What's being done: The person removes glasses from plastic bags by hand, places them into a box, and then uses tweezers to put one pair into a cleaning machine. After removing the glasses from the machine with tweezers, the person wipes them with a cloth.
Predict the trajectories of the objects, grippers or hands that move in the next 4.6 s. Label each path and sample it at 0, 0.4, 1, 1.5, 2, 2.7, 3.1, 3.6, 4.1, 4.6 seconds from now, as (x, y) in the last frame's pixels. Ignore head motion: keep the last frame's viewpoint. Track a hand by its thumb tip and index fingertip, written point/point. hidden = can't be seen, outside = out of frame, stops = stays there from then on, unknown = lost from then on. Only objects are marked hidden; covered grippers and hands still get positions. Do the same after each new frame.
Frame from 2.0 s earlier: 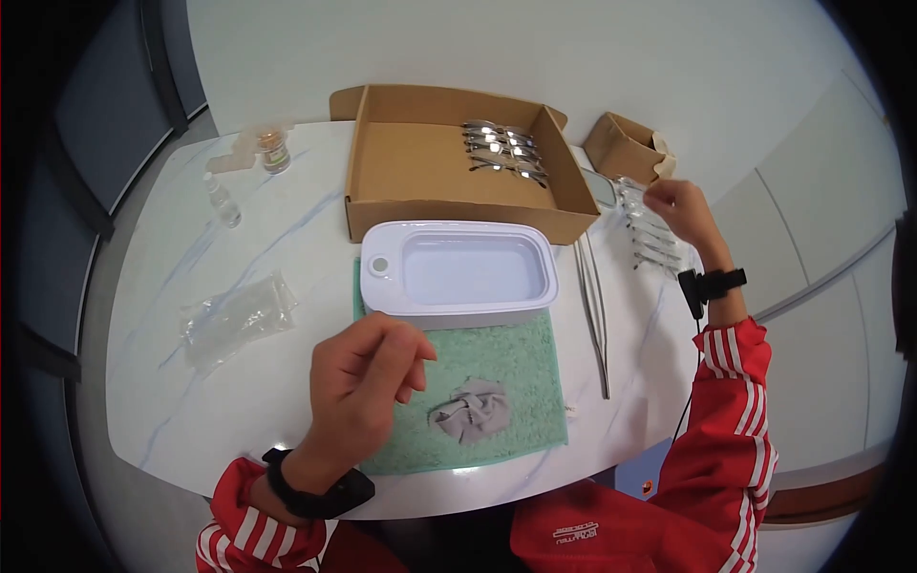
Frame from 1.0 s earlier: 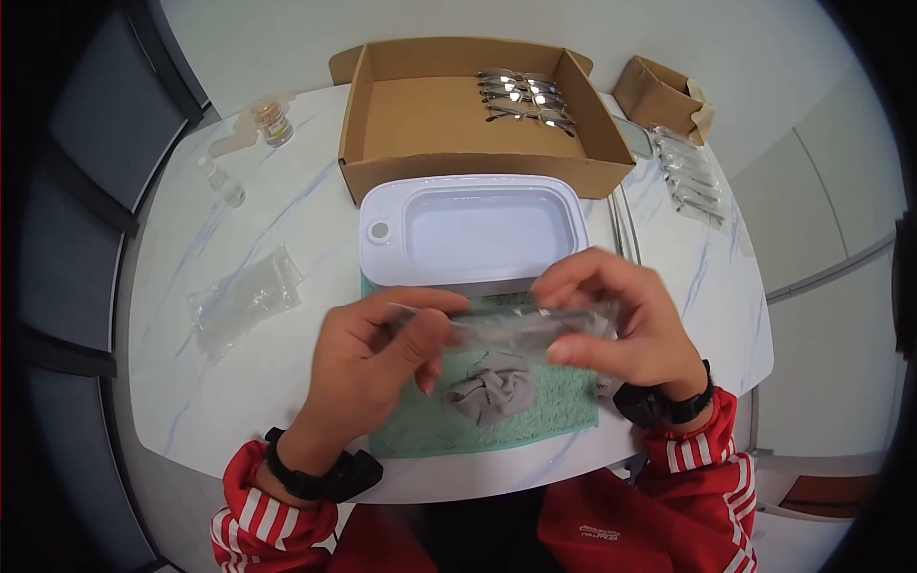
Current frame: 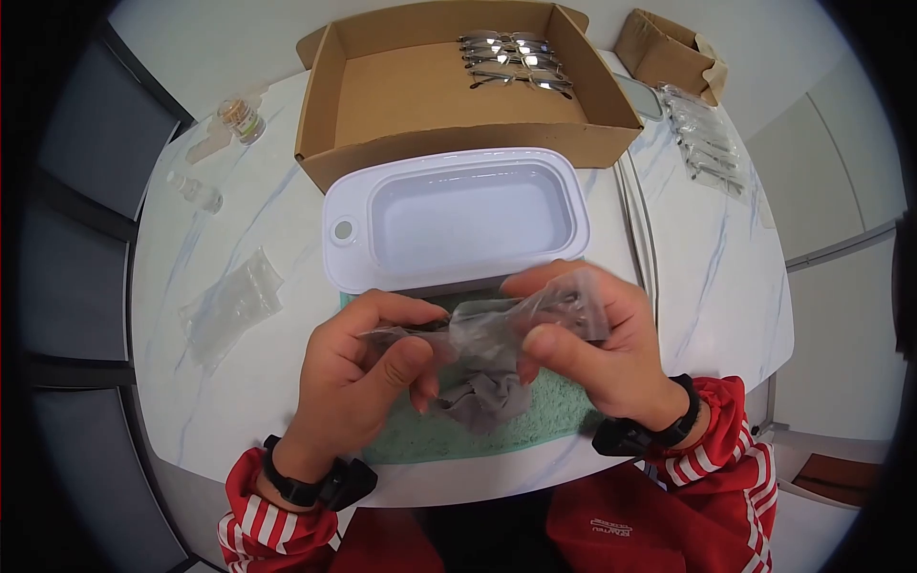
thin metal-framed glasses: (484, 328) (466, 315) (470, 327) (461, 328) (462, 329) (485, 341) (495, 294) (508, 303) (516, 288) (499, 304)
clear plastic bag: (494, 327) (481, 312) (481, 325) (476, 330) (468, 330) (463, 349) (471, 288) (431, 301) (230, 269) (213, 318)
left hand: (422, 349)/(435, 318) (417, 342)/(431, 315) (438, 349)/(443, 312) (413, 338)/(427, 318) (422, 337)/(430, 320) (450, 365)/(448, 325) (346, 305)/(369, 309) (309, 299)/(321, 322) (136, 318)/(163, 346) (153, 337)/(147, 355)
right hand: (529, 336)/(517, 294) (559, 293)/(556, 274) (532, 327)/(528, 297) (569, 300)/(554, 311) (543, 324)/(549, 289) (508, 365)/(505, 335) (565, 291)/(576, 284) (584, 287)/(593, 297) (601, 280)/(605, 303) (591, 288)/(597, 315)

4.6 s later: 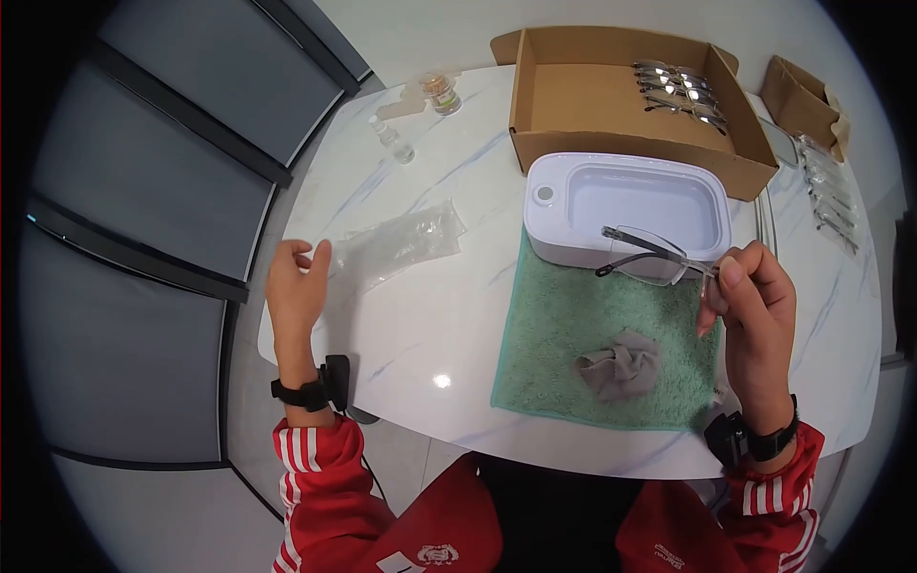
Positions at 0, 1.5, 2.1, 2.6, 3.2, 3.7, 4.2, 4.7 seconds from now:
thin metal-framed glasses: (666, 261) (640, 280) (689, 126) (682, 120) stops
thin metal-framed glasses: (837, 233) (837, 233) (837, 233) (837, 233) (837, 233) (837, 240) (645, 336) (644, 267)
clear plastic bag: (837, 233) (837, 233) (837, 233) (837, 233) (837, 233) (837, 240) (645, 336) (657, 268)
left hand: (322, 241)/(305, 257) (584, 282)/(604, 264) (453, 207)/(507, 240) (454, 205)/(501, 239) (455, 212)/(503, 238) (472, 213)/(502, 244) (644, 339)/(648, 293) (608, 279)/(612, 263)
right hand: (730, 263)/(730, 292) (693, 307)/(708, 290) (700, 123)/(699, 116) (697, 122)/(694, 117) (776, 101)/(771, 95) (844, 262)/(850, 249) (658, 370)/(660, 336) (707, 258)/(705, 243)

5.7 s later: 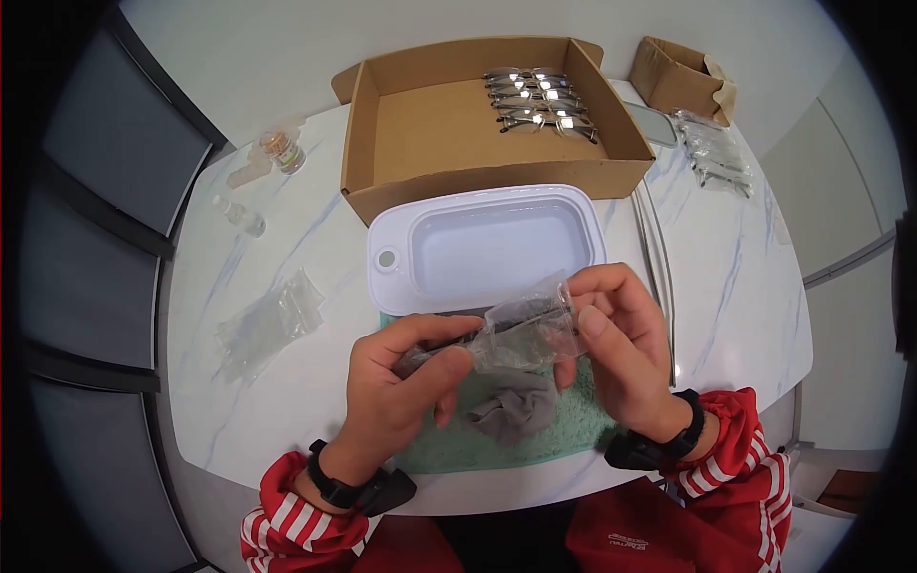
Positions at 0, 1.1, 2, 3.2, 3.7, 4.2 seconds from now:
thin metal-framed glasses: (487, 338) (514, 323) (562, 326) (628, 248) (565, 118) (550, 141)
clear plastic bag: (502, 335) (501, 337) (534, 362) (506, 385) stops
left hand: (461, 358)/(474, 331) (472, 359)/(476, 330) (500, 399)/(500, 377) (496, 400)/(491, 414) (495, 391)/(498, 407) (494, 400)/(497, 416)
right hand: (577, 325)/(566, 291) (610, 285)/(597, 280) (628, 270)/(623, 281) (653, 279)/(663, 263) (561, 98)/(571, 94) (562, 136)/(560, 128)

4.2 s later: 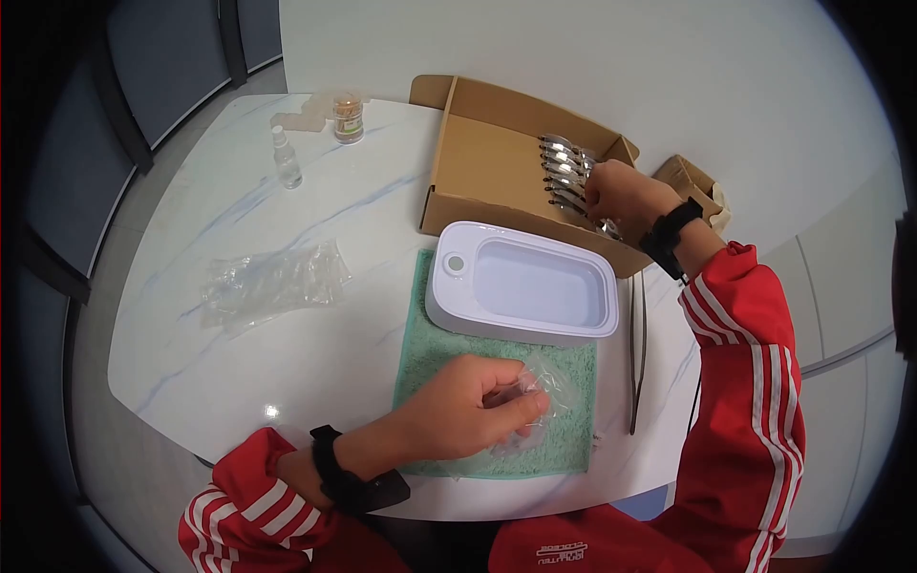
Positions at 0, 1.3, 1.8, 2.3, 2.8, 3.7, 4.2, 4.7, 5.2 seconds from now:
clear plastic bag: (533, 398) (531, 401) (535, 403) (573, 371) (556, 381) (294, 277) (288, 279) stops
left hand: (542, 403)/(533, 419) (543, 401)/(533, 416) (551, 404)/(537, 415) (505, 386)/(500, 399) (450, 375)/(457, 379) (302, 261)/(253, 271) (334, 239)/(310, 255) (409, 207)/(430, 234) (435, 244)/(467, 269)
right hand: (599, 216)/(598, 208) (605, 206)/(600, 188) (559, 401)/(576, 360) (646, 352)/(645, 351) (629, 371)/(629, 371) (633, 353)/(625, 362) (639, 353)/(630, 360) (695, 296)/(694, 296) (698, 299)/(708, 297)

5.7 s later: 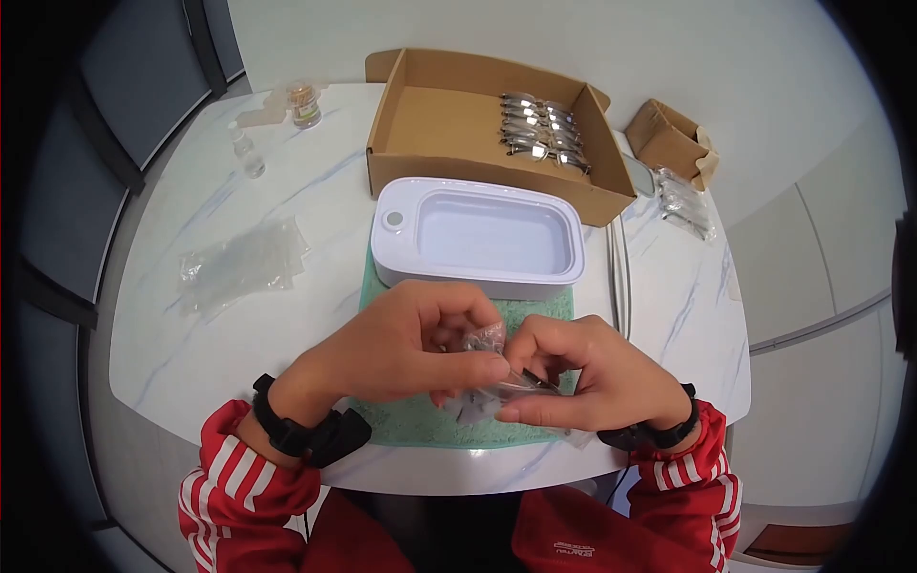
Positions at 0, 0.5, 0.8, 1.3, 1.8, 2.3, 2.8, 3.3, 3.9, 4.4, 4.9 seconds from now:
thin metal-framed glasses: (502, 375) (487, 304) (479, 307) (473, 297) (472, 303) (490, 304) (548, 274) (519, 314) (504, 338) (554, 314) (563, 149)
clear plastic bag: (494, 372) (496, 306) (493, 310) (487, 300) (482, 307) (491, 307) (491, 279) (470, 341) (482, 352) (479, 334) (474, 324)
left hand: (493, 368)/(497, 340) (419, 289)/(419, 270) (445, 313)/(456, 297) (439, 303)/(447, 285) (444, 309)/(449, 290) (449, 301)/(452, 287) (412, 268)/(418, 279) (464, 358)/(474, 336) (467, 362)/(473, 353) (458, 341)/(463, 343) (450, 337)/(459, 343)
right hand: (520, 409)/(528, 377) (576, 311)/(581, 279) (579, 302)/(586, 261) (581, 302)/(575, 284) (573, 310)/(553, 292) (575, 308)/(568, 295) (627, 264)/(618, 255) (591, 292)/(582, 283) (544, 354)/(541, 317) (587, 323)/(592, 309) (564, 140)/(571, 133)

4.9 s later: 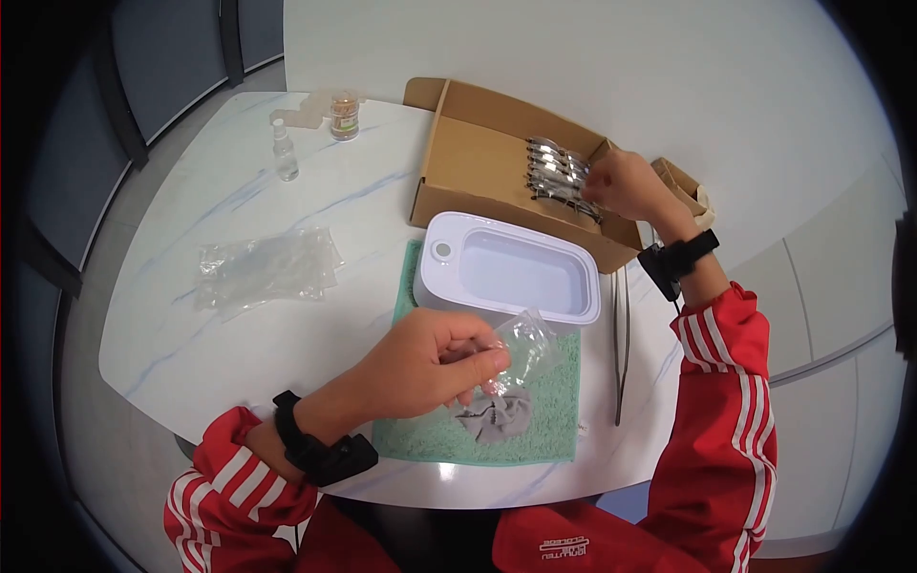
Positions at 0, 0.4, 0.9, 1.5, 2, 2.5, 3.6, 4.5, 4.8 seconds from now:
thin metal-framed glasses: (587, 202) (569, 213) stops
clear plastic bag: (513, 352) (520, 372) (516, 365) (555, 343) (545, 347) (553, 346) (291, 247) (305, 263) hidden
left hand: (500, 363)/(502, 368) (511, 376)/(513, 384) (509, 373)/(508, 381) (496, 351)/(498, 355) (498, 352)/(494, 337) (483, 322)/(485, 331) (209, 214)/(222, 233) (300, 249)/(265, 254) (412, 188)/(397, 229)
right hand: (590, 194)/(595, 188) (582, 216)/(582, 206) (578, 187)/(585, 181) (608, 328)/(618, 332) (597, 350)/(600, 341) (595, 348)/(603, 345) (623, 314)/(618, 327) (611, 323)/(605, 330) (634, 311)/(625, 313)

